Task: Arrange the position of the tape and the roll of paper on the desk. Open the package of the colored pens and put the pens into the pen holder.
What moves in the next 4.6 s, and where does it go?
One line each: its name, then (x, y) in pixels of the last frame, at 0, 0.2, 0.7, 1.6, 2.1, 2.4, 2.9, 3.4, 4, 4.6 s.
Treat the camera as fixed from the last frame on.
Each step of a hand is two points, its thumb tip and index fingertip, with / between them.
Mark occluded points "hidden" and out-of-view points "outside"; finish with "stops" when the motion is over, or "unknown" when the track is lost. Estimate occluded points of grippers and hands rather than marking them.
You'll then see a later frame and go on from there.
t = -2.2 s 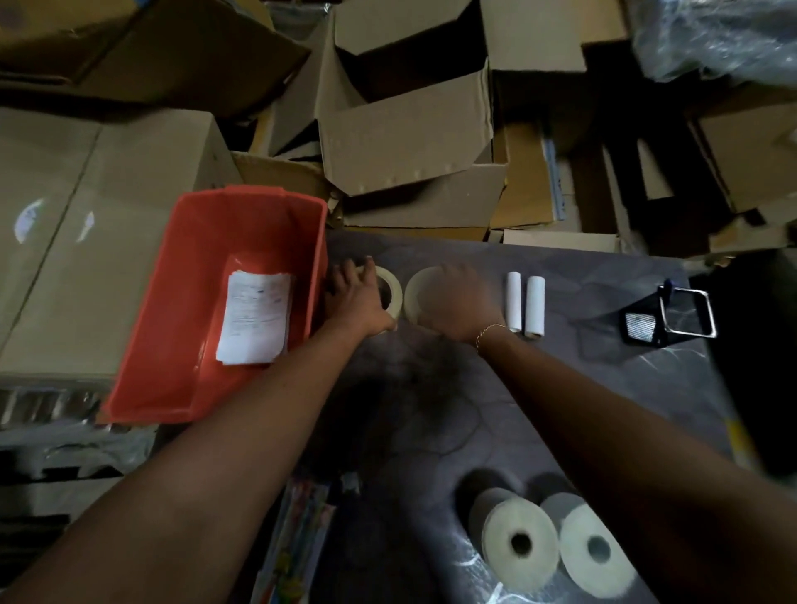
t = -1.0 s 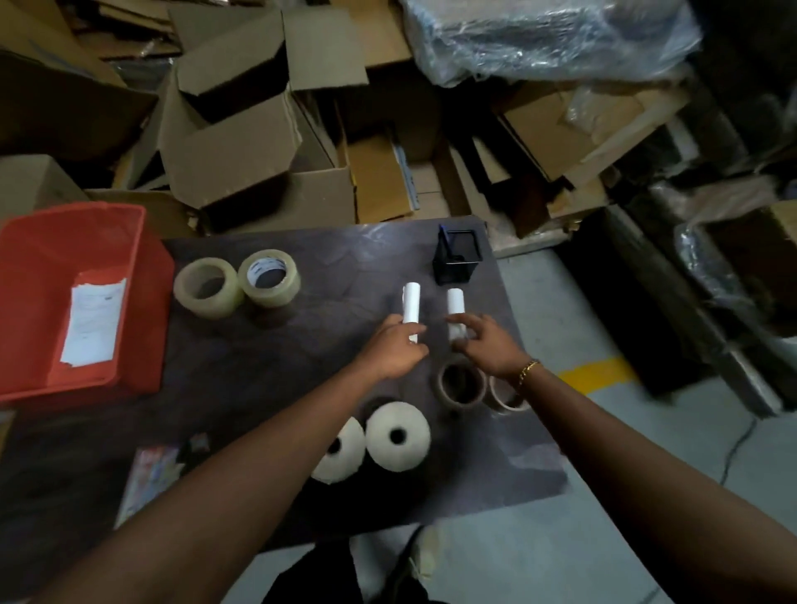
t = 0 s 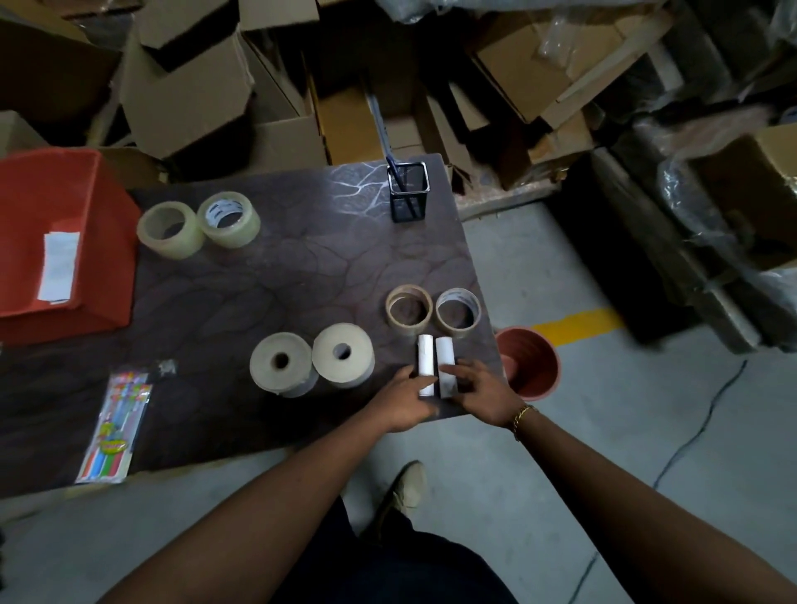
large white paper roll: (283, 364) (283, 364) (287, 362) (295, 196) (297, 195) (290, 199) stops
large white paper roll: (342, 354) (342, 354) (339, 353) (342, 198) stops
plastic pen package with yellow header: (117, 428) (117, 428) (117, 428) (117, 428) (117, 428) (117, 428) (117, 428) (126, 423) (139, 411) (194, 255)
bunch of blue, green and red pens: (115, 435) (115, 435) (115, 435) (115, 435) (115, 435) (115, 435) (115, 435) (128, 426) (142, 416) (196, 249)
left hand: (438, 408)/(435, 377) (425, 393)/(431, 373) (306, 397)/(286, 328) (304, 220)/(294, 169) (311, 222)/(294, 167) (303, 235)/(287, 185) (248, 340)/(241, 320) (92, 438)/(100, 426) (120, 424)/(130, 409) (145, 273)/(161, 257)
right hand: (455, 402)/(444, 371) (448, 385)/(439, 353) (326, 390)/(329, 317) (316, 209)/(335, 167) (324, 218)/(334, 167) (331, 238)/(335, 191) (311, 320)/(313, 311) (177, 424)/(173, 425) (132, 407)/(128, 398) (178, 259)/(177, 256)

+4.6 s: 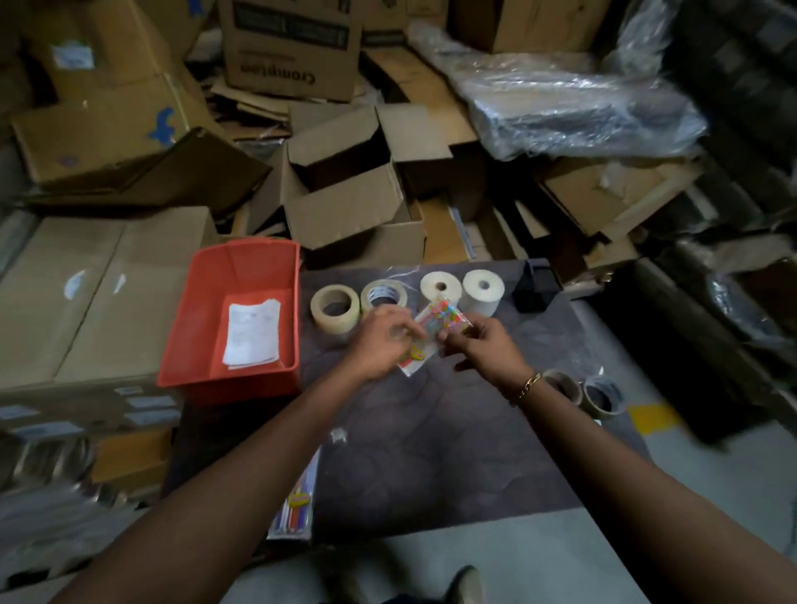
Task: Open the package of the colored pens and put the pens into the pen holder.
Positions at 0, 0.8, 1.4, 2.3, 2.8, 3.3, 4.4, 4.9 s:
plastic pen package with yellow header: (430, 334) (511, 314) (499, 270) (536, 226) (531, 239) (496, 371) (534, 438) (534, 438)
bunch of blue, green and red pens: (433, 329) hidden hidden (530, 302) (543, 316) (605, 426) (572, 351) (582, 302)
left hand: (406, 347)/(426, 334) (523, 329)/(533, 303) (509, 279)/(527, 258) (544, 238)/(567, 215) (537, 249)/(559, 229) (502, 369)/(512, 357) (537, 343)/(550, 369) (561, 304)/(570, 326)
right hand: (441, 337)/(443, 335) (537, 345)/(537, 330) (521, 340)/(504, 333) (530, 321)/(511, 288) (535, 302)/(520, 302) (618, 455)/(617, 461) (565, 319)/(551, 344) (573, 291)/(576, 300)

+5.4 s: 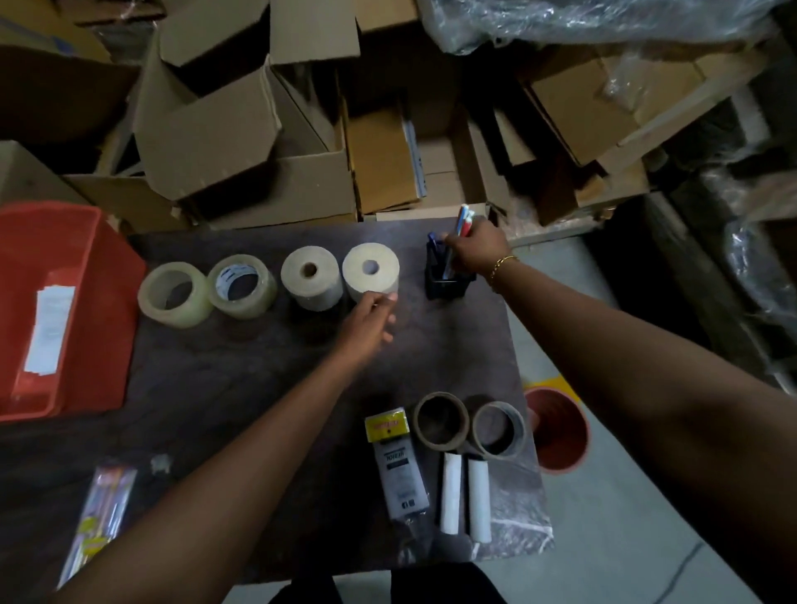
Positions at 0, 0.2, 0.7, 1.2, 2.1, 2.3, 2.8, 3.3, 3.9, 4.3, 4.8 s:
plastic pen package with yellow header: (100, 523) (100, 523) (100, 523) (51, 555) (166, 482) (209, 455) (295, 406) (295, 391) (262, 307) (274, 273) (302, 270)
bunch of blue, green and red pens: (457, 240) (450, 252) (447, 259) stops
bunch of purple, pink and orange pens: (100, 523) (100, 523) (100, 523) (43, 566) (131, 507) (186, 471) hidden hidden hidden (192, 448) (254, 467)
left hand: (392, 293)/(396, 301) (390, 293)/(392, 303) (331, 341)/(332, 344) (77, 504)/(86, 509) (179, 473)/(183, 470) (210, 416)/(248, 429) (304, 400)/(319, 399) (311, 403)/(337, 375) (268, 334)/(291, 321) (265, 312)/(298, 305) (276, 318)/(314, 302)
right hand: (442, 234)/(456, 238) (436, 253)/(452, 250) (430, 265)/(424, 271) (147, 518)/(133, 522) (244, 455)/(227, 410) (275, 439)/(282, 421) (318, 435)/(315, 425) (324, 428)/(319, 433) (278, 442)/(252, 402) (269, 432)/(236, 388) (309, 395)/(285, 378)

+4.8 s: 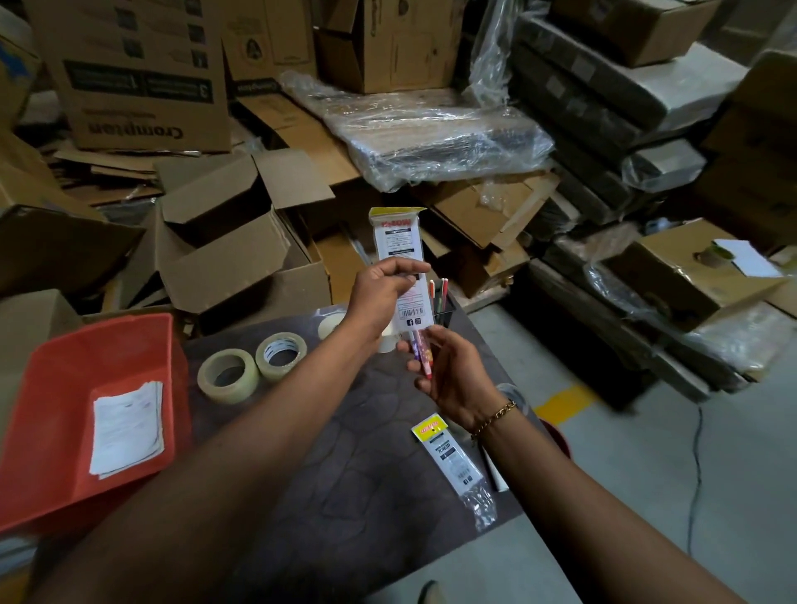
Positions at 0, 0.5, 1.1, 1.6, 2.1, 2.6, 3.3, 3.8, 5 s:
plastic pen package with yellow header: (403, 270) (406, 277) (405, 373) (453, 457) (453, 459) (453, 461) (453, 461) (453, 461) (445, 467)
bunch of purple, pink and orange pens: (421, 352) (429, 361) (489, 450) (497, 468) (450, 436) (459, 377) (464, 321) (443, 273) (430, 301)
left hand: (409, 283)/(425, 272) (410, 288)/(427, 273) (411, 380)/(420, 364) (452, 417)/(448, 426) (460, 393)/(464, 415) (435, 385)/(451, 411) (451, 330)/(462, 344) (405, 310)/(417, 327) (430, 428)/(422, 439)
right hand: (425, 330)/(404, 331) (427, 352)/(411, 342) (503, 476)/(503, 479) (512, 501)/(515, 508) (427, 441)/(445, 450) (454, 337)/(437, 368) (454, 309)/(456, 320) (438, 267)/(444, 272) (463, 464)/(463, 451)

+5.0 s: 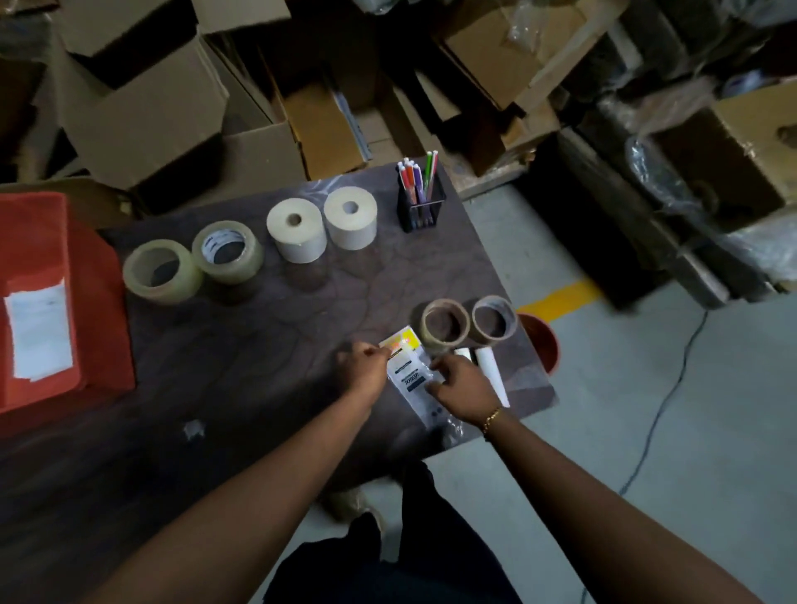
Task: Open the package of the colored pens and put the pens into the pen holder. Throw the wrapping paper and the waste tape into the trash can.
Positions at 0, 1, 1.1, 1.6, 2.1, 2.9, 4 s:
small white paper tube: (464, 361) (464, 375) (465, 374) (608, 327) (557, 344) (564, 328) hidden
small white paper tube: (491, 375) (494, 371) (493, 371) (624, 330) (593, 337) hidden hidden
plastic pen package with yellow header: (417, 370) (403, 377) (409, 373) (505, 364) (559, 358) (557, 320) hidden
plastic pen package with yellow header: (412, 382) (382, 385) (390, 377) (573, 324) (550, 341) (557, 319) hidden
left hand: (394, 347)/(386, 357) (376, 390)/(393, 375) (386, 381)/(401, 369) (598, 327)/(599, 317) (576, 342)/(555, 334) (566, 309)/(554, 304) (471, 330)/(442, 286)
right hand: (428, 386)/(432, 371) (457, 390)/(481, 372) (461, 390)/(478, 380) (604, 333)/(601, 326) (584, 354)/(576, 338) (573, 334)/(569, 326) (493, 329)/(494, 284)

